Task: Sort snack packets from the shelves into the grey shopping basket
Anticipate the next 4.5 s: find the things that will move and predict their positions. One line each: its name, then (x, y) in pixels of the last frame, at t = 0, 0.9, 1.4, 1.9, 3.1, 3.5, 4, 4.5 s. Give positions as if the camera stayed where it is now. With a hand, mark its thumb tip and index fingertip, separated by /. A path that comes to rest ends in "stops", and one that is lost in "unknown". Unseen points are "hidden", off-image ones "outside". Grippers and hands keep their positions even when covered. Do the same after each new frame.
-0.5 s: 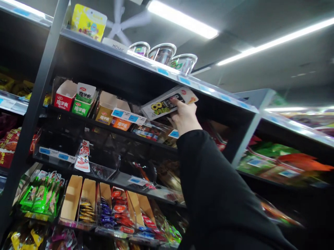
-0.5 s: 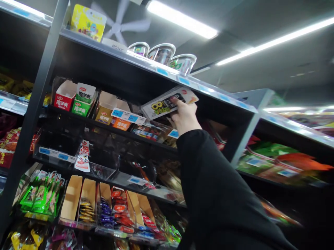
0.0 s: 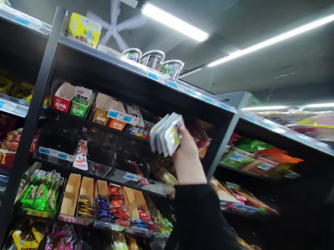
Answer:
stack of white seaweed snack packets: (144, 160) outside outside outside outside outside outside outside

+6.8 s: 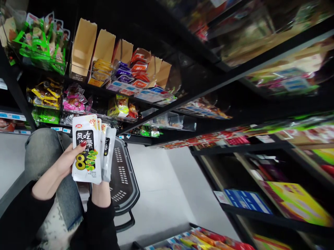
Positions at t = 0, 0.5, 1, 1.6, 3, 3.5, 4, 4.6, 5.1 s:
left hand: (89, 144)/(89, 143) (92, 145)/(92, 145) (96, 145)/(95, 147) (93, 144)/(94, 144) (91, 144)/(95, 143) (94, 145)/(95, 145) (91, 142)/(93, 144) (87, 138)/(89, 141) (85, 136)/(87, 138)

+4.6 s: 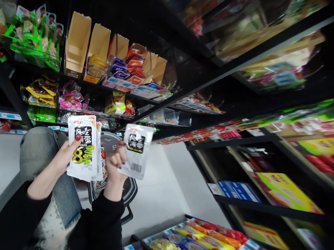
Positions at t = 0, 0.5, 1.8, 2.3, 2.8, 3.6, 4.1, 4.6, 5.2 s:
stack of white seaweed snack packets: (84, 148) (83, 146) (86, 147) (85, 146) (84, 144) (83, 145) (81, 145) (79, 142) (83, 145)
left hand: (83, 136)/(85, 139) (81, 134)/(83, 136) (82, 139)/(88, 140) (81, 138)/(88, 140) (84, 137)/(83, 130) (75, 132)/(85, 132) (84, 140)/(76, 124) (79, 139)/(79, 132) (86, 142)/(81, 129)
right hand: (124, 149)/(126, 147) (100, 143)/(104, 141) (94, 159)/(91, 151) (110, 142)/(98, 135) (85, 147)/(91, 135) (91, 146)/(97, 146) (121, 147)/(119, 146) unknown

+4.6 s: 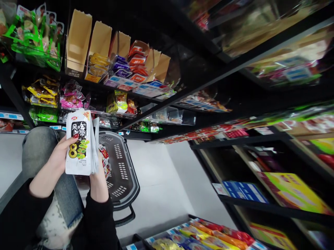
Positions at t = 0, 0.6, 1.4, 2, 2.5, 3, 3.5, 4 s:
left hand: (80, 138)/(80, 132) (87, 142)/(83, 129) (86, 138)/(82, 128) (85, 140)/(83, 137) (86, 140)/(82, 135) (87, 138)/(86, 132) stops

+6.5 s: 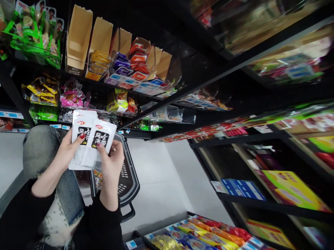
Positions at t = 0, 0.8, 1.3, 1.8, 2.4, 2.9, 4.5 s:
left hand: (86, 133)/(84, 125) (86, 133)/(84, 125) (86, 134)/(86, 126) (88, 136)/(88, 129) (88, 135)/(89, 132) (87, 135)/(86, 130) (84, 133)/(86, 128)
right hand: (98, 143)/(105, 144) (116, 150)/(126, 154) (107, 145)/(98, 149) (92, 139)/(95, 134) (100, 141)/(105, 142) (122, 149)/(128, 150) (104, 137)/(102, 138)

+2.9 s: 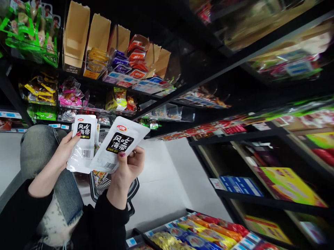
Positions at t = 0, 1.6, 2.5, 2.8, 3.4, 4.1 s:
right hand: (119, 148)/(126, 149) (102, 136)/(101, 137) (111, 142)/(112, 144) (117, 145)/(117, 144) (122, 145)/(120, 148) (99, 141)/(95, 145)

